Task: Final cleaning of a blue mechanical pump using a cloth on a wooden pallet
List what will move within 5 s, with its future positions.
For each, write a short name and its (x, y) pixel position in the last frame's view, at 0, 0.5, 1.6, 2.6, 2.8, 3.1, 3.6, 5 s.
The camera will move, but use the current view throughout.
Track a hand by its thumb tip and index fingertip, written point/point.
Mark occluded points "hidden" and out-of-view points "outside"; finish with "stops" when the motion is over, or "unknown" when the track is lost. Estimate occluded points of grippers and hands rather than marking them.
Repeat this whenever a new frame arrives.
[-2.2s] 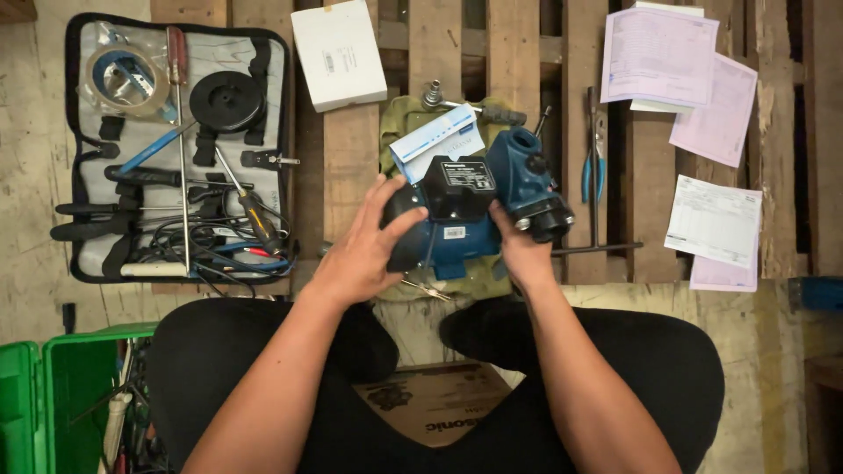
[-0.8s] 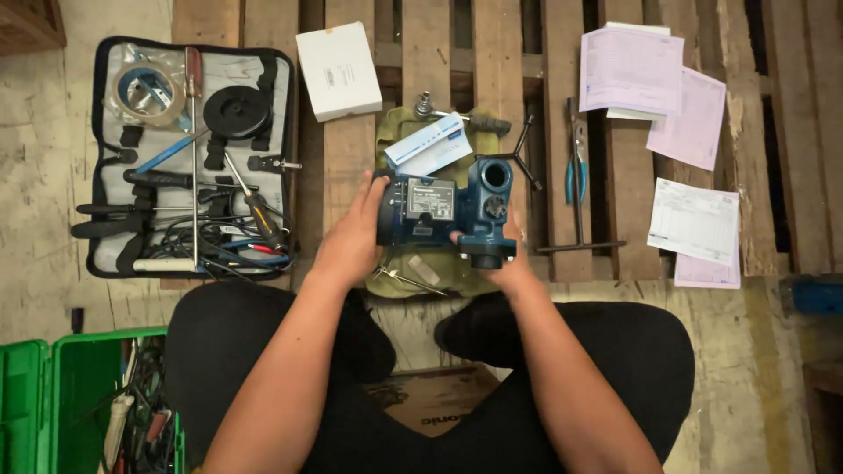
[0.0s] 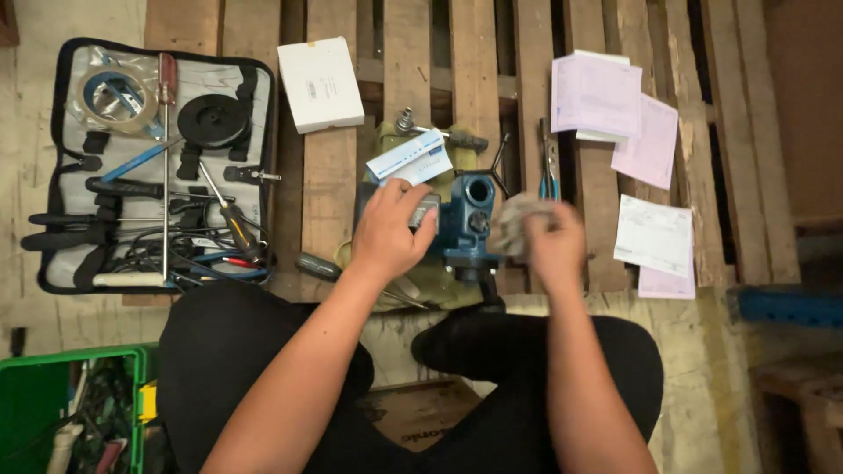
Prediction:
blue mechanical pump: (437, 224) (420, 222) (432, 226) (434, 222) (435, 225) (436, 229) (449, 249) (451, 253)
off-white cleaning cloth: (519, 224) (453, 195) (494, 235) (472, 243) (465, 244) (519, 281) (480, 360) (461, 306)
left hand: (436, 212)/(431, 190) (426, 209)/(425, 189) (422, 211)/(422, 192) (428, 210)/(426, 192) (429, 210)/(426, 192) (427, 214)/(426, 194) (486, 353)/(493, 316) (417, 266)/(422, 250)
right hand: (527, 220)/(529, 211) (445, 203)/(445, 204) (485, 246)/(507, 225) (461, 261)/(462, 240) (461, 259)/(459, 245) (556, 262)/(553, 250) (481, 348)/(479, 331) (464, 314)/(466, 280)

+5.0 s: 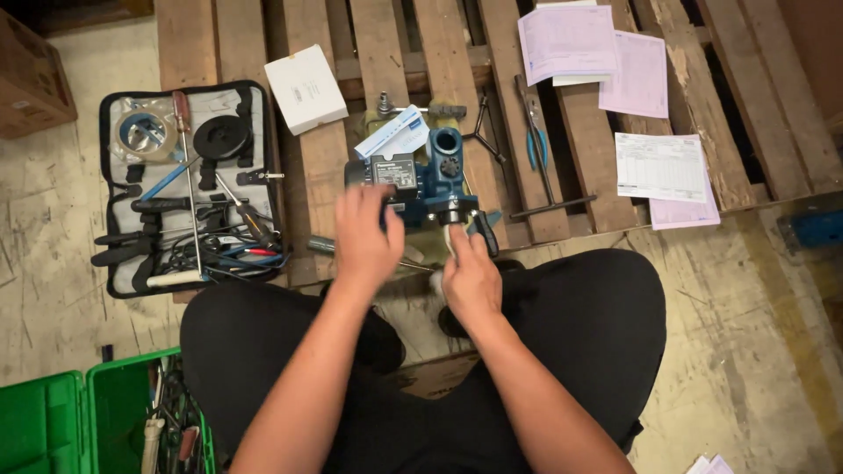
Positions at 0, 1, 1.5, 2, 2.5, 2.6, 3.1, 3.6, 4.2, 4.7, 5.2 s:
off-white cleaning cloth: (450, 250) (451, 269) (447, 264) (456, 243) (469, 259) (459, 250) (438, 265) (465, 232) (462, 237) (475, 212) (464, 208)
left hand: (391, 210)/(393, 194) (418, 159)/(404, 155) stops
right hand: (454, 257)/(451, 226) (447, 250)/(449, 234) (453, 231)/(440, 247) (457, 272)/(459, 233) (450, 239)/(450, 233) (436, 234)/(441, 221) (442, 251)/(446, 220) (459, 248)/(460, 225) (473, 236)/(480, 223) (473, 225)/(475, 217) (459, 227)/(462, 210)

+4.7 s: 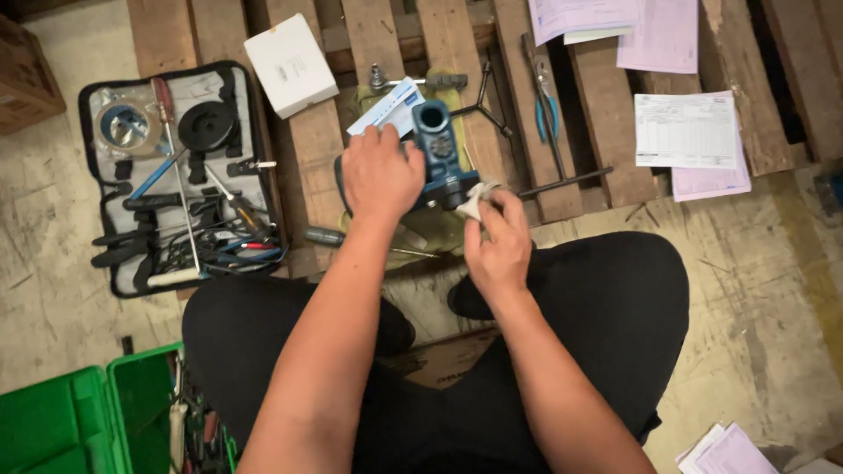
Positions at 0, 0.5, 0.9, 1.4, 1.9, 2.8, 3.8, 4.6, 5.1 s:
off-white cleaning cloth: (477, 201) (464, 197) (457, 227) (484, 200) (451, 223) (445, 216) (495, 161) (463, 139) (410, 119)
right hand: (474, 216)/(476, 207) (460, 217)/(462, 200) (473, 204)/(453, 209) (489, 213)/(477, 205) (438, 232)/(448, 198) (444, 219)/(449, 212) (457, 200)/(464, 185) (467, 118)/(463, 134) (402, 132)/(427, 144)

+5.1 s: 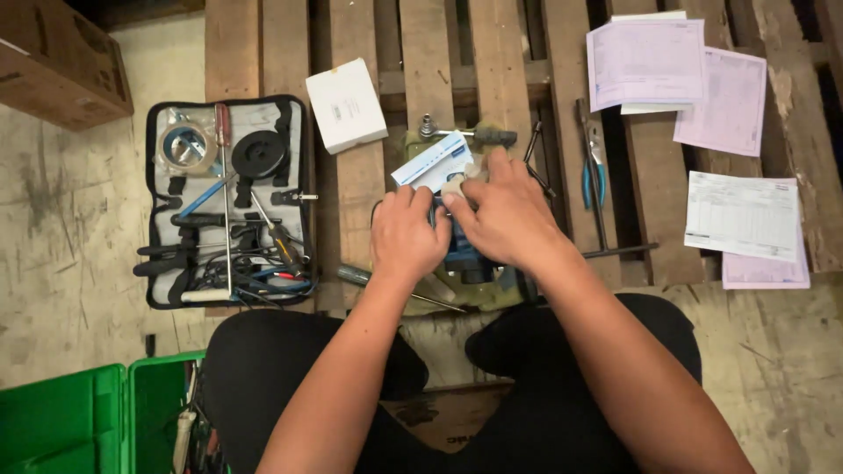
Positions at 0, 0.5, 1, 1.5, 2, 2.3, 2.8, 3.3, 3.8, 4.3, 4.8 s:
off-white cleaning cloth: (461, 186) (470, 179) (475, 187) (482, 186) stops
left hand: (443, 213)/(427, 208) (448, 213)/(432, 207) (460, 214)/(442, 203) stops
right hand: (451, 199)/(473, 209) (442, 178)/(464, 200) (471, 150)/(493, 169) (497, 142)/(489, 175) (443, 195)/(487, 188) (441, 184)/(484, 204) (457, 184)/(474, 214) (456, 174)/(473, 200) (448, 175)/(481, 200) (444, 179)/(496, 193) (458, 191)/(473, 198)

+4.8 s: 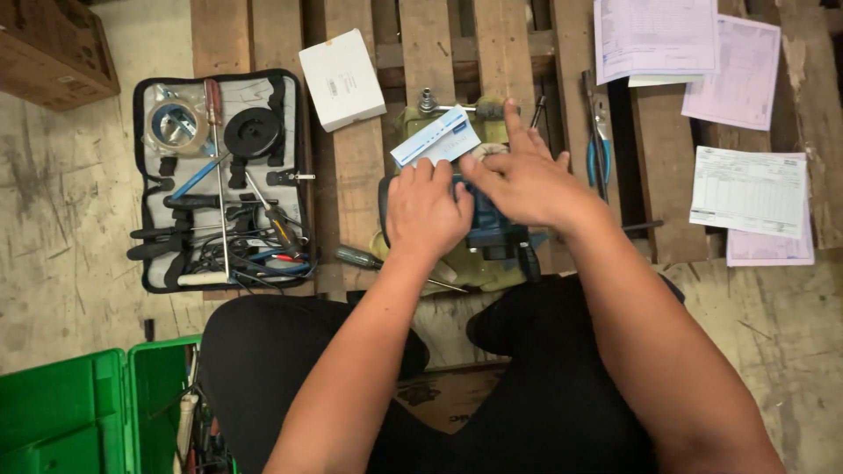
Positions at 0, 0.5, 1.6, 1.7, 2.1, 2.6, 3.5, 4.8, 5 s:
off-white cleaning cloth: (489, 155) (485, 158) (462, 159) (457, 160) (460, 154) (461, 159) (478, 160) (467, 160) (469, 157)
left hand: (463, 189)/(445, 177) (457, 187)/(446, 184) (444, 188)/(428, 182) (442, 189)/(427, 183) (445, 192)/(426, 182) (445, 189)/(428, 181) stops
right hand: (464, 165)/(477, 174) (441, 184)/(499, 178) (431, 181)/(455, 168) (423, 182)/(453, 172) (422, 176)/(472, 164) (434, 178)/(459, 169) (443, 176)/(476, 168) (435, 179)/(462, 174) (437, 170)/(471, 164)

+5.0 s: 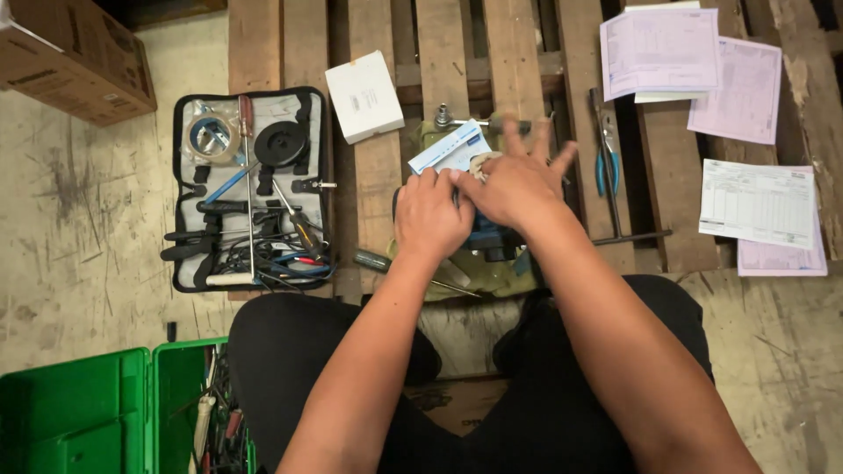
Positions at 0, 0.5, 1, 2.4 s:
off-white cleaning cloth: (482, 165) (480, 163) (482, 166) (573, 189)
right hand: (452, 175)/(484, 172) (446, 178)/(495, 166) (463, 187)/(478, 181) (585, 168)/(579, 192)

